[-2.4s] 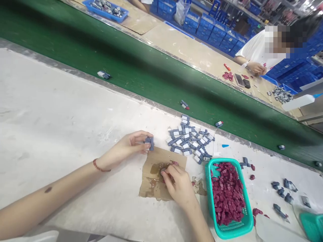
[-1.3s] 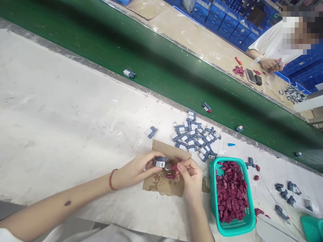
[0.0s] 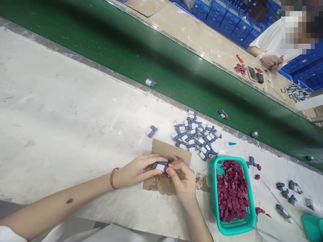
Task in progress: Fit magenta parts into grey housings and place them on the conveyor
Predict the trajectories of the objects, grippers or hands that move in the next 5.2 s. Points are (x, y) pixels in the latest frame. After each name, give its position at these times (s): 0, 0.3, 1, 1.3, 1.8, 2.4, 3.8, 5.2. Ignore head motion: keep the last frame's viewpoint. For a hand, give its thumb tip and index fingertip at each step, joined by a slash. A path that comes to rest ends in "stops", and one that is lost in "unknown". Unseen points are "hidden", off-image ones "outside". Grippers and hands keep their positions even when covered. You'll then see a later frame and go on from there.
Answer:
grey housing with white label: (159, 166) (163, 169) (165, 104) (168, 90) (184, 98) stops
grey housing with white label: (150, 83) (150, 83) (150, 83) (150, 83) (189, 107) (167, 158) (161, 164) (161, 172)
small magenta part: (167, 169) (171, 171) (173, 103) (172, 90) (188, 97) stops
small magenta part: hidden hidden hidden hidden (226, 183) (194, 170) hidden (167, 172)
left hand: (161, 170)/(168, 163) (162, 171)/(168, 165) (159, 102)/(158, 97) (167, 92)/(167, 87) (185, 101)/(183, 107) (165, 155)/(165, 151) (163, 161)/(158, 169) (163, 172)/(159, 178)
right hand: (168, 168)/(167, 172) (169, 170)/(167, 173) (220, 173)/(214, 167) (221, 176)/(214, 167) (230, 184)/(225, 182) (196, 167)/(190, 166) (170, 167)/(166, 174) (168, 171)/(167, 175)

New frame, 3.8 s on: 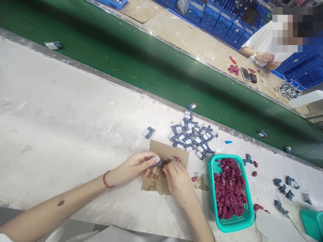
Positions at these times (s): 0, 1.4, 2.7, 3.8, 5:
grey housing with white label: (157, 161) (158, 170) (167, 97) (206, 111) (206, 111)
grey housing with white label: (53, 46) (53, 46) (53, 46) (53, 46) (169, 151)
small magenta part: hidden (164, 170) (172, 95) (210, 110) (210, 110)
small magenta part: hidden hidden (233, 188) (189, 169) hidden
left hand: (160, 160)/(155, 169) (161, 171)/(157, 178) (165, 96)/(164, 93) (158, 90)/(159, 86) (163, 151)/(159, 144)
right hand: (167, 166)/(164, 173) (165, 169)/(164, 174) (233, 183)/(226, 175) (188, 162)/(185, 166) (166, 168)/(164, 173)

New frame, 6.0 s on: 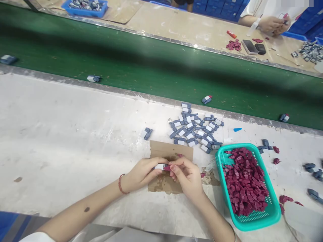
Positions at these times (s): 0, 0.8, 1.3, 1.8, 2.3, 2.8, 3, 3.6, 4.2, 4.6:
grey housing with white label: (160, 167) (160, 172) (165, 173) (159, 150) (247, 102) stops
grey housing with white label: (94, 79) (94, 79) (94, 79) (94, 79) (120, 92) (141, 102) (147, 135) (152, 162) (155, 168) (154, 170)
small magenta part: (168, 167) (165, 172) (170, 172) (168, 148) (248, 97) stops
small magenta part: hidden hidden hidden hidden (239, 167) (171, 176) (171, 175) (170, 171) (168, 168) (161, 169)
left hand: (161, 169)/(169, 165) (162, 172)/(161, 176) (160, 166)/(166, 166) (159, 144)/(159, 137) (150, 91)/(152, 85) (146, 94)/(150, 103) (156, 134)/(156, 132) (159, 166)/(162, 154) (157, 166)/(157, 174) (157, 170)/(157, 176)
right hand: (171, 164)/(169, 168) (168, 171)/(167, 179) (203, 164)/(197, 168) (236, 171)/(228, 167) (239, 169)/(233, 165) (176, 169)/(171, 175) (175, 168)/(169, 175) (175, 169)/(168, 174) (175, 166)/(173, 167) (169, 168)/(165, 170)

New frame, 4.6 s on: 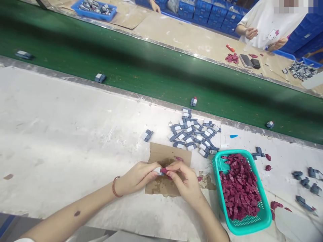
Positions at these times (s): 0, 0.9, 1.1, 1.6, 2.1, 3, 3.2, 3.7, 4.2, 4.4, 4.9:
grey housing with white label: (158, 171) (159, 176) (161, 180) (148, 140) (239, 113) stops
grey housing with white label: (100, 78) (100, 78) (100, 78) (100, 78) (115, 102) (149, 156) (151, 160) (154, 159) (154, 161) (152, 160) (157, 171)
small magenta part: (164, 171) (162, 176) (165, 180) (157, 140) (244, 117) stops
small magenta part: hidden hidden hidden hidden (230, 178) (173, 171) (168, 168) (170, 164) (168, 167) (167, 168) (164, 172)
left hand: (158, 172)/(156, 178) (158, 176)/(155, 183) (158, 179)/(163, 180) (153, 142)/(152, 134) (150, 92)/(148, 85) (156, 155)/(155, 151) (159, 159)/(158, 155) (158, 163)/(159, 157) (159, 166)/(160, 160) (155, 164)/(160, 154) (158, 173)/(167, 167)
right hand: (169, 170)/(165, 173) (163, 176)/(160, 180) (183, 178)/(177, 179) (224, 176)/(216, 173) (230, 179)/(225, 174) (171, 166)/(175, 167) (168, 164)/(174, 171) (171, 162)/(176, 174) (168, 164)/(168, 175) stops

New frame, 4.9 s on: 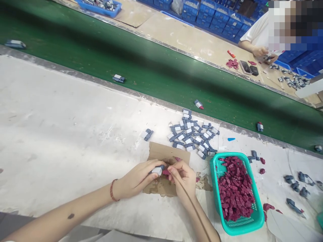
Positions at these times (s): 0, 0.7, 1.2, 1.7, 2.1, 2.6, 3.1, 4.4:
grey housing with white label: (157, 171) (159, 172) (160, 170) (180, 102) (250, 118) stops
grey housing with white label: (119, 79) (119, 79) (119, 79) (119, 79) (161, 95) (154, 118) (149, 155) (156, 168)
small magenta part: (166, 172) (163, 172) (165, 170) (186, 101) (251, 114) stops
small magenta part: hidden hidden hidden hidden (236, 177) (192, 173) (166, 173) (166, 168)
left hand: (157, 173)/(166, 166) (157, 174)/(166, 169) (154, 171)/(163, 163) (175, 98)/(170, 95) (162, 93)/(159, 92) (158, 119)/(158, 119) (156, 155)/(156, 150) (160, 172)/(159, 169)
right hand: (169, 165)/(168, 174) (164, 171)/(165, 175) (214, 173)/(208, 173) (219, 173)/(216, 173) (235, 172)/(230, 169) (193, 173)/(191, 170) (168, 171)/(163, 176) (170, 168)/(167, 170)

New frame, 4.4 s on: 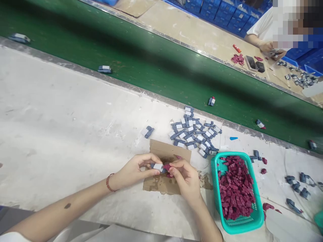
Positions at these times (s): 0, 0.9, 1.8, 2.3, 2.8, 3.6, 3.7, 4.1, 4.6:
grey housing with white label: (157, 167) (156, 169) (171, 93) (185, 95) stops
grey housing with white label: (105, 69) (105, 69) (105, 69) (146, 82) (149, 134) (152, 152) (152, 152) (156, 156) (155, 163)
small magenta part: (167, 167) (164, 170) (181, 95) (191, 94) stops
small magenta part: hidden hidden hidden (228, 177) (180, 166) (166, 166) (166, 165) (166, 167) (174, 166)
left hand: (160, 170)/(159, 167) (160, 171)/(159, 169) (172, 95)/(171, 91) (151, 85)/(151, 82) (159, 133)/(158, 130) (157, 155)/(163, 147) (156, 154)/(164, 148) (160, 161)/(161, 151) (156, 158)/(163, 163)
right hand: (170, 167)/(168, 169) (165, 170)/(162, 173) (223, 178)/(217, 176) (229, 179)/(224, 169) (180, 168)/(177, 167) (169, 171)/(163, 171) (169, 170)/(163, 171) (170, 170)/(163, 171) (175, 168)/(175, 168)

